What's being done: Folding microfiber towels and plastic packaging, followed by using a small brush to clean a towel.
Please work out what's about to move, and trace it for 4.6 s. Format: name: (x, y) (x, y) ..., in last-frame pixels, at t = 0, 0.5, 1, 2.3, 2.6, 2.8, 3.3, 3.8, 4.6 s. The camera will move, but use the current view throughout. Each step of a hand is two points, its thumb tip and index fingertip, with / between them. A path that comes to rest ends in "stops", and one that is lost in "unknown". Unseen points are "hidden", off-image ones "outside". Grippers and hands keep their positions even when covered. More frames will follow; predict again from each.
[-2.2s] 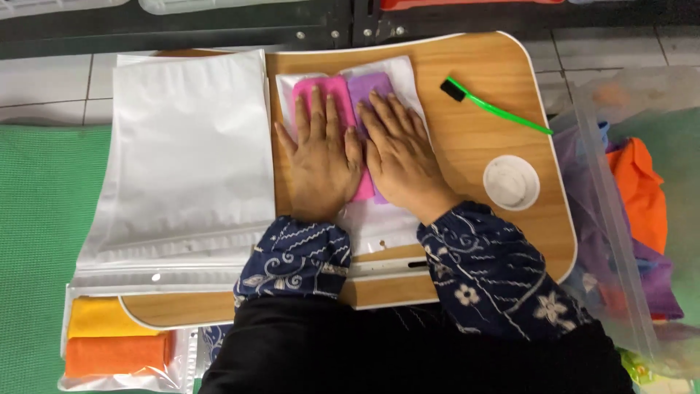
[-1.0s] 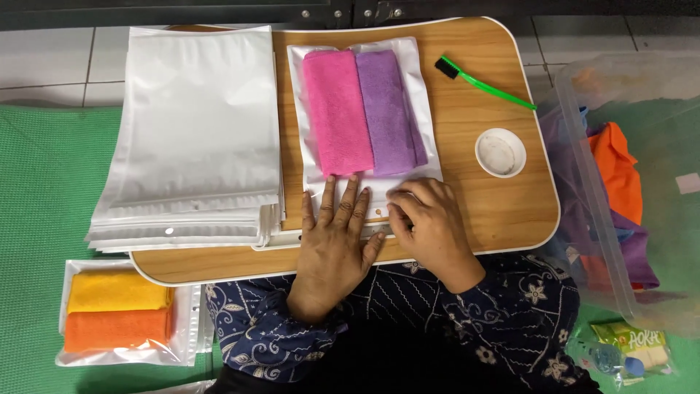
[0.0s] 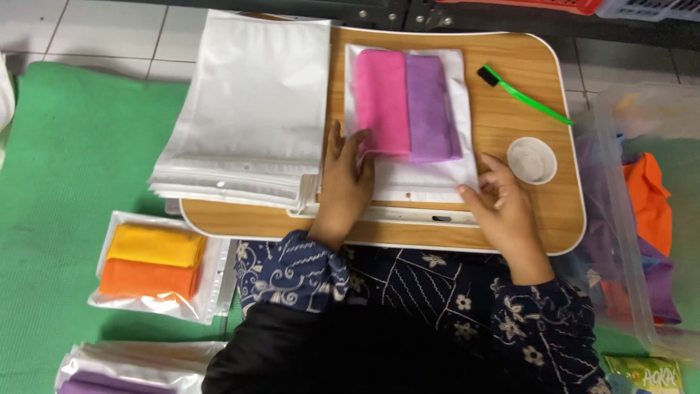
plastic pouch with pink and purple towels: (409, 118) (435, 142) (76, 272) (128, 270) (200, 242) stops
purple microfiber towel: (626, 246) (626, 246) (626, 246) (626, 246) (626, 246) (626, 246) (626, 246) (644, 205) outside
left hand: (368, 158)/(366, 129) (362, 172)/(346, 125) outside (133, 297)/(103, 294) (288, 280)/(289, 250) (438, 259)/(446, 236) (663, 224)/(692, 214) (637, 188)/(644, 174) outside
right hand: (459, 191)/(480, 159) (526, 167)/(537, 138) (74, 301)/(39, 309) (199, 266)/(178, 258) (280, 276)/(277, 276) (405, 256)/(395, 245) (685, 239)/(675, 233) (634, 253)/(633, 252) outside

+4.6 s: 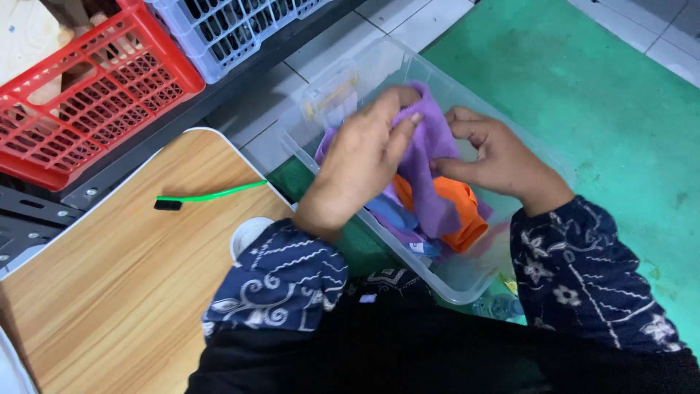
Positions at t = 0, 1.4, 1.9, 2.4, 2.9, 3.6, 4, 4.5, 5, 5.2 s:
purple microfiber towel: (427, 153) outside (120, 285) (111, 299) (121, 286) (169, 296) (155, 309) stops
small green brush: (210, 196) (210, 196) (230, 168) (250, 140) (168, 226) (298, 239) (240, 288) outside (342, 291) (248, 364)
left hand: (414, 122)/(420, 101) outside outside/(96, 387) outside/(87, 393) outside outside outside outside outside outside
right hand: (432, 172)/(429, 147) (76, 253)/(10, 260) (248, 193)/(220, 182) (271, 154)/(276, 146) (188, 235)/(183, 228) (315, 253)/(302, 240) (267, 306)/(248, 275) outside (369, 312)/(355, 278) outside/(282, 378)

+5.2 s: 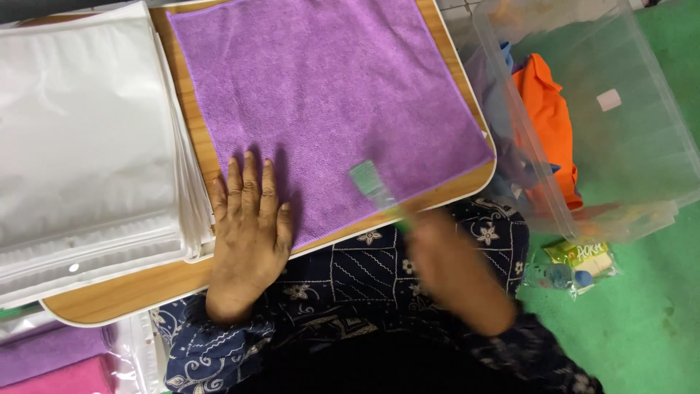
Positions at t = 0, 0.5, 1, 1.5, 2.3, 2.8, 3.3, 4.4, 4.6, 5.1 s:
small green brush: (386, 202) (505, 155) (392, 173) (321, 214) (323, 172) (358, 136) (470, 82) (291, 122) (411, 54) (296, 70)
left hand: (288, 207)/(269, 159) (288, 207)/(271, 161) (295, 210)/(268, 160) (297, 210)/(266, 160) (305, 165)/(265, 113) (295, 164)/(255, 115) (291, 164)/(249, 115) (279, 108)/(228, 69) stops
right hand: (420, 243)/(406, 229) (518, 190)/(513, 165) (425, 210)/(408, 181) (351, 245)/(332, 222) (364, 209)/(334, 181) (390, 176)/(373, 148) (480, 120)/(475, 98) (336, 159)/(307, 137) (415, 79)/(418, 77) (336, 100)/(309, 81)

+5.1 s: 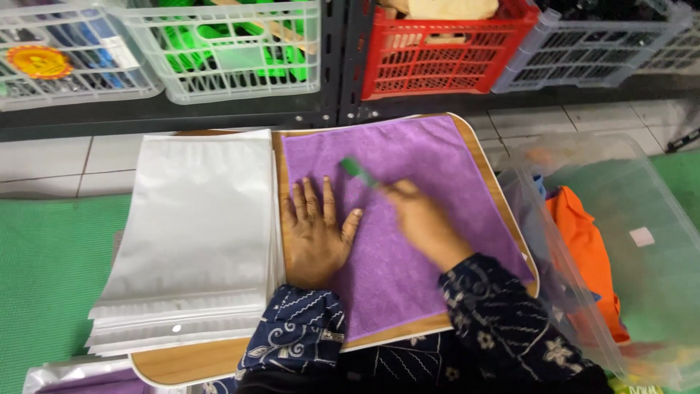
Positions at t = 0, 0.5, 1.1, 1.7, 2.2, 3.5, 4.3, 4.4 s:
small green brush: (370, 181) (351, 161) (362, 170) (393, 182) (386, 216) (390, 288) (473, 282) (533, 279)
left hand: (362, 214)/(325, 178) (362, 212)/(327, 177) (363, 211)/(330, 176) (364, 212)/(330, 180) (380, 245)/(352, 211) (372, 269)/(340, 229) stops
right hand: (399, 208)/(379, 190) (380, 185)/(355, 166) (395, 196)/(371, 173) (424, 213)/(402, 191) (417, 252)/(394, 229) (422, 330)/(404, 305) (502, 331)/(489, 305) (554, 327)/(543, 294)

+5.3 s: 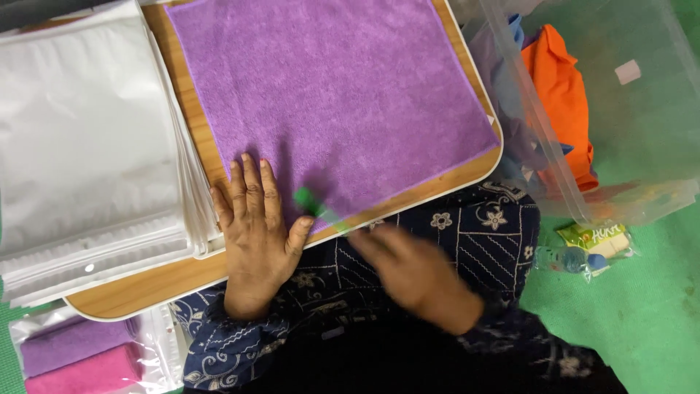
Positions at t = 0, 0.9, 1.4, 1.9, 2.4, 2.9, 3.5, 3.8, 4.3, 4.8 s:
small green brush: (334, 219) (448, 119) (361, 124) (312, 144) (347, 111) (460, 74) (464, 64) (304, 91) (440, 34) (472, 53)
left hand: (315, 220)/(265, 162) (297, 173)/(255, 120) (280, 169)/(240, 118) (274, 169)/(237, 124) (279, 174)/(239, 133) (284, 176)/(243, 132) (300, 152)/(260, 104) stops
right hand: (381, 265)/(350, 233) (464, 171)/(454, 136) (385, 147)/(381, 154) (357, 185)/(328, 164) (379, 152)/(353, 129) (481, 105)/(465, 72) (475, 112)/(469, 79) (342, 116)/(325, 101) (467, 71)/(451, 44) (484, 97)/(473, 73)

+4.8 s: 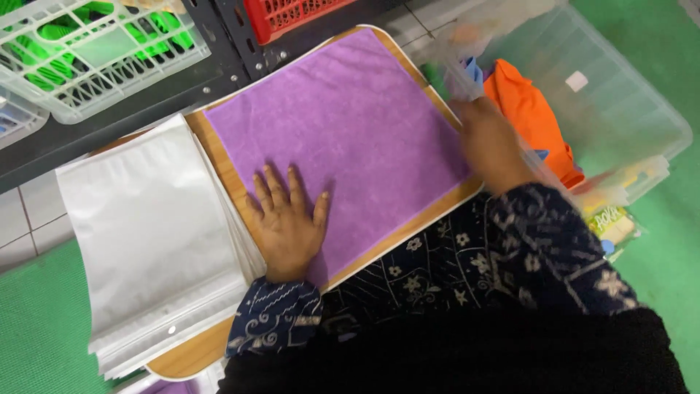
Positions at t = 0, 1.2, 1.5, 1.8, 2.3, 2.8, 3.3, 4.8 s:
small green brush: (445, 93) (385, 123) (361, 136) (372, 129) (417, 88) (380, 100) (329, 119) (271, 126)
left hand: (330, 193)/(291, 167) (336, 201)/(295, 171) (328, 283)/(301, 244) (241, 241)/(195, 193) (304, 163)/(263, 144) stops
right hand: (463, 123)/(450, 107) (418, 155)/(402, 142) (399, 167)/(377, 149) (406, 160)/(383, 131) (438, 120)/(429, 101) (402, 124)/(388, 116) (361, 142)/(340, 134) (312, 137)/(286, 130)

